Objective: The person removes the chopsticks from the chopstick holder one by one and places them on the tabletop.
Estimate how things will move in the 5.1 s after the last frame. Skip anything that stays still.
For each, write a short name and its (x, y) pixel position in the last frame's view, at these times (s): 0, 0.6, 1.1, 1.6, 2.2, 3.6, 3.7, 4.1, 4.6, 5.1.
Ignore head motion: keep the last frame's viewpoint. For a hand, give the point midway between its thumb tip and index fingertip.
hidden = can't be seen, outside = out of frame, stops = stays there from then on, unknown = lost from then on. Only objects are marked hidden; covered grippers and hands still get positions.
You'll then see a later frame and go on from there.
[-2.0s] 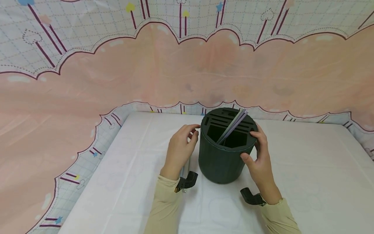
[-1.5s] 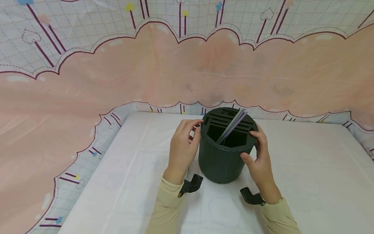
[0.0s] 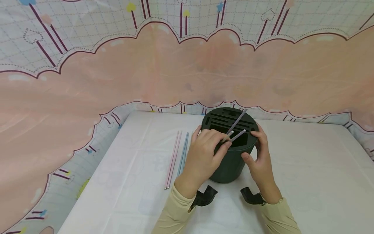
light green chopstick: (228, 135) (223, 136) (209, 132) (192, 132) (175, 136) (160, 116) (167, 118) (169, 125) (171, 135) hidden
left hand: (226, 142) (222, 139) (206, 130) (188, 128) (162, 127) (161, 117) (166, 119) (167, 126) (169, 133) (170, 143)

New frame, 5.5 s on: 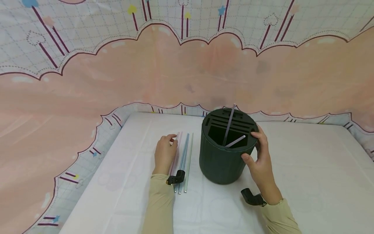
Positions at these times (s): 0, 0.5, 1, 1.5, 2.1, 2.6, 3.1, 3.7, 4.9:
purple chopstick: (236, 141) (236, 141) (236, 141) (236, 141) (233, 138) (216, 132) (197, 131) (159, 126) (191, 127)
left hand: (173, 138) (186, 127) (205, 133) (222, 139) (227, 147) (218, 142) (197, 131) (155, 122) (192, 124)

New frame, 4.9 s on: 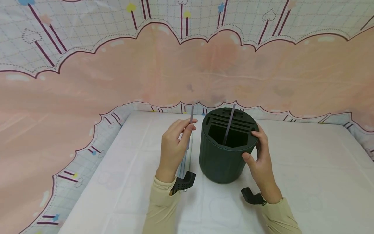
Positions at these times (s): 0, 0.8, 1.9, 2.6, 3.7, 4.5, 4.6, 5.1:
purple chopstick: (190, 127) (183, 127) (182, 138) (179, 146) (174, 155) stops
left hand: (191, 124) (180, 128) (182, 140) (179, 147) (171, 150) (187, 137) (191, 134) (209, 134)

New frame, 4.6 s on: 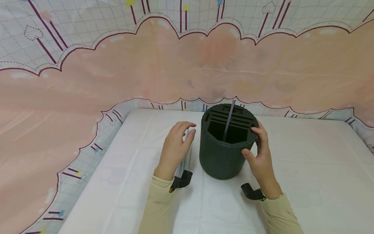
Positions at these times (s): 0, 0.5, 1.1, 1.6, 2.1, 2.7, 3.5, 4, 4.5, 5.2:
purple chopstick: (228, 120) (228, 120) (228, 120) (236, 135) (216, 129) (195, 132) (177, 130) (185, 135) (193, 154) (192, 164)
left hand: (191, 129) (208, 128) (226, 128) (229, 140) (218, 136) (193, 132) (173, 121) (181, 122) (191, 133) (192, 145)

